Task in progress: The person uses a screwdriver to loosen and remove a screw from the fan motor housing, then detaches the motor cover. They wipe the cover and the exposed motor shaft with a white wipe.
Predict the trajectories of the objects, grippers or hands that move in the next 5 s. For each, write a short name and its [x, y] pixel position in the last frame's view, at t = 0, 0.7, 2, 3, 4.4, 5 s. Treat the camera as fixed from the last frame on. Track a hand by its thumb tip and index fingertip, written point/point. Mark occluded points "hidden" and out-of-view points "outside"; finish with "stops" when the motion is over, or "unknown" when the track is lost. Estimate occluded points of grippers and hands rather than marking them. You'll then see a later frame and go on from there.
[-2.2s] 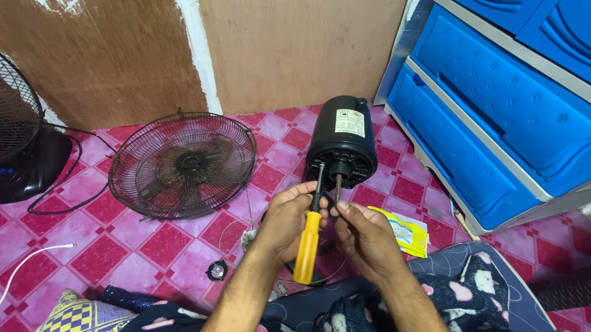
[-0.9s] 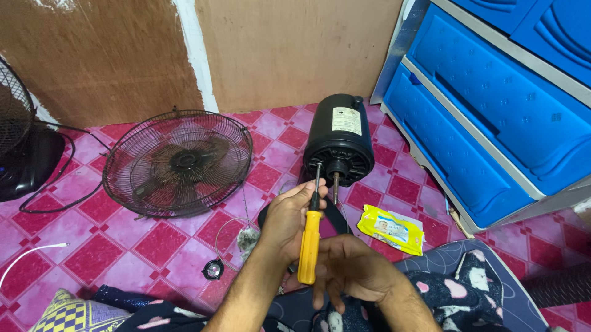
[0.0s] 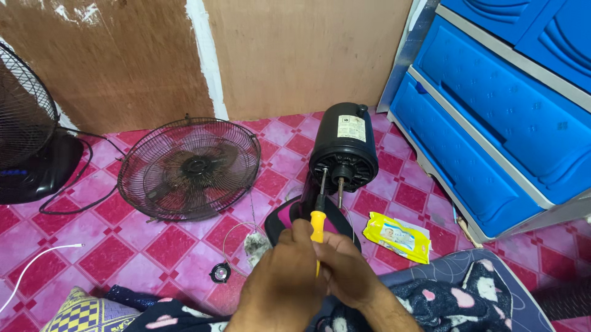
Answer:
yellow-handled screwdriver: [318, 224] [317, 227] [305, 224] [310, 226] stops
left hand: [319, 271]/[303, 236] [313, 210]/[305, 219] [317, 177]/[323, 175] [316, 176]/[320, 175] [318, 176]/[330, 186] [322, 178]/[331, 187]
right hand: [314, 242]/[298, 243] [320, 231]/[305, 221] [307, 255]/[286, 252] [302, 271]/[289, 284] [309, 259]/[299, 268] [312, 259]/[292, 278]

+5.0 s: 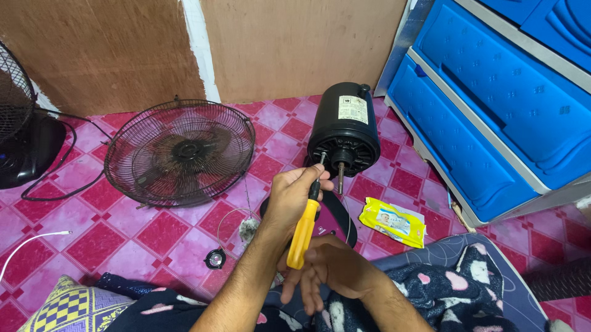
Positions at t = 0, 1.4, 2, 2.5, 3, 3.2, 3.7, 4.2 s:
right hand: [308, 250]/[287, 269] [307, 249]/[300, 258] [306, 253]/[298, 260] [305, 244]/[302, 258] [308, 256]/[289, 264] [303, 259]/[296, 258] [308, 253]/[289, 269] [304, 259]/[299, 260]

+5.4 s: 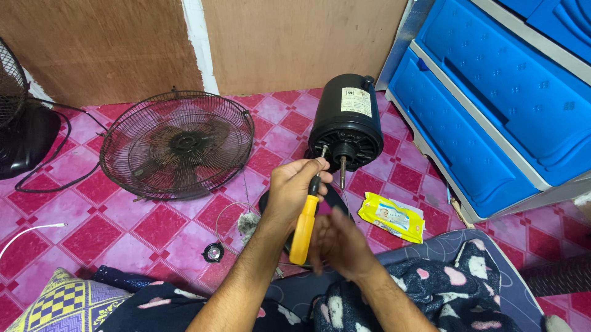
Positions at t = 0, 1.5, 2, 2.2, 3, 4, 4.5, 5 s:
yellow-handled screwdriver: [308, 212] [306, 234] [308, 231] [307, 224] [300, 237] [286, 266] stops
left hand: [320, 161]/[327, 167] [325, 152]/[317, 146] [325, 150]/[318, 148] [324, 149]/[318, 148] [227, 211]/[212, 203] [228, 210]/[224, 208] [282, 172]/[277, 139] [316, 182]/[301, 130]
right hand: [339, 208]/[314, 238] [298, 225]/[297, 222] [300, 224]/[298, 222] [300, 224]/[298, 222] [295, 234]/[296, 235] [285, 272]/[287, 261] [299, 241]/[299, 240] [360, 196]/[379, 154]

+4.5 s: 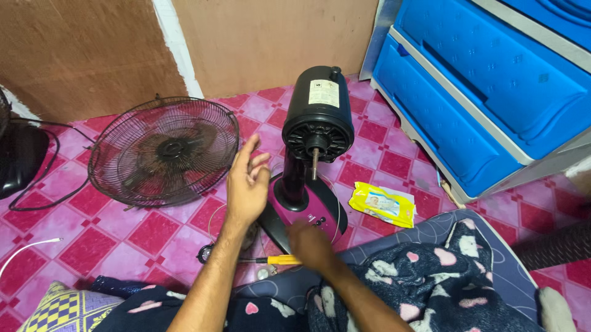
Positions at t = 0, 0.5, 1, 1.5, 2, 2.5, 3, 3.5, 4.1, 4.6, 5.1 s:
round black vented motor cover: [318, 138] [315, 139] [318, 154] [315, 180] [252, 182] [246, 180] [254, 182] [251, 188] [275, 204] [293, 209] [298, 210]
white wipe: [404, 195] [404, 195] [404, 195] [404, 195] [404, 195] [404, 195] [404, 195] [404, 195] [438, 160] [421, 172] [409, 209]
left hand: [264, 168]/[255, 136] [293, 175]/[274, 125] [291, 175]/[279, 139] [276, 183]/[270, 167] [208, 176]/[241, 148] [197, 165]/[253, 140] [208, 163]/[264, 143] [200, 155]/[270, 140] [232, 167]/[306, 159] [261, 165]/[325, 170] [266, 163]/[323, 173]
right hand: [291, 235]/[291, 234] [339, 185]/[354, 142] [344, 183]/[351, 158] [340, 199]/[358, 183] [276, 244]/[281, 219] [368, 198]/[367, 194] [413, 214]/[416, 214] [414, 213]/[411, 208] [466, 165]/[459, 171] [448, 132]/[444, 144] [408, 192]/[410, 182]

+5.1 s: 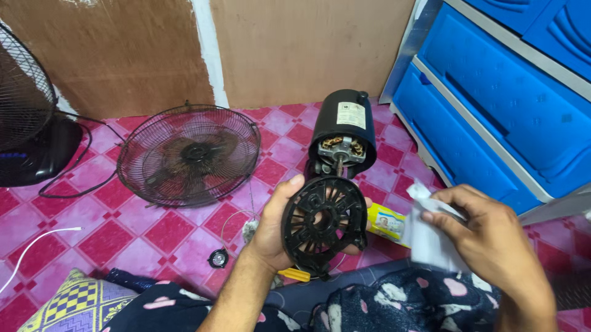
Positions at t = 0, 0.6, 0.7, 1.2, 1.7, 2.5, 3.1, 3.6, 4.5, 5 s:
round black vented motor cover: [323, 221] [326, 231] [322, 225] [323, 226] [324, 224] [314, 229] [307, 224] [304, 221] [310, 213] [319, 230]
white wipe: [432, 232] [435, 240] [443, 235] [439, 250] [371, 199] [347, 198] [329, 210] [330, 202] [378, 212] [357, 209]
left hand: [296, 174]/[350, 189] [303, 181]/[355, 202] [296, 177]/[352, 196] [299, 177]/[350, 196] [303, 176]/[350, 191] [303, 181]/[347, 196] [290, 177]/[334, 190] [284, 171]/[331, 188] [279, 172]/[334, 178] [304, 179]/[352, 196]
right hand: [430, 215]/[432, 205] [451, 195]/[435, 209] [440, 208]/[436, 213] [448, 193]/[439, 196] [379, 231]/[372, 207] [338, 244]/[332, 209] [325, 264]/[311, 232] [330, 258]/[329, 222] [383, 249]/[397, 218] [345, 250]/[350, 216]

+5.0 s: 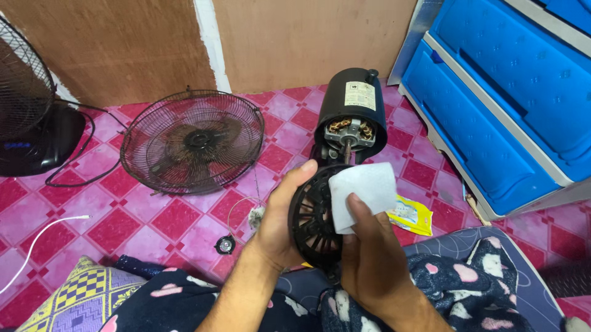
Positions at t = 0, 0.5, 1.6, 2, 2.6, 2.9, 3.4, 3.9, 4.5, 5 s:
round black vented motor cover: [323, 217] [315, 213] [313, 208] [317, 208] [325, 217] [316, 213] [312, 210] [328, 217] [337, 214] [352, 198]
white wipe: [362, 194] [334, 211] [366, 205] [399, 202] [350, 228] [357, 226] [332, 224] [337, 241] [341, 243] [358, 243]
left hand: [306, 164]/[356, 181] [289, 161]/[340, 178] [290, 159]/[344, 172] [286, 156]/[348, 170] [315, 179]/[353, 186] [291, 169]/[346, 168] [293, 165]/[346, 176] [304, 179]/[360, 178] [316, 194]/[367, 169] [356, 214]/[358, 156]
right hand: [350, 236]/[355, 202] [324, 254]/[326, 220] [397, 209]/[381, 179] [435, 231]/[451, 204] [364, 224]/[349, 201] [378, 221]/[359, 193] [340, 251]/[338, 221] [340, 246]/[348, 218] [346, 242]/[362, 217] [359, 236]/[370, 211]

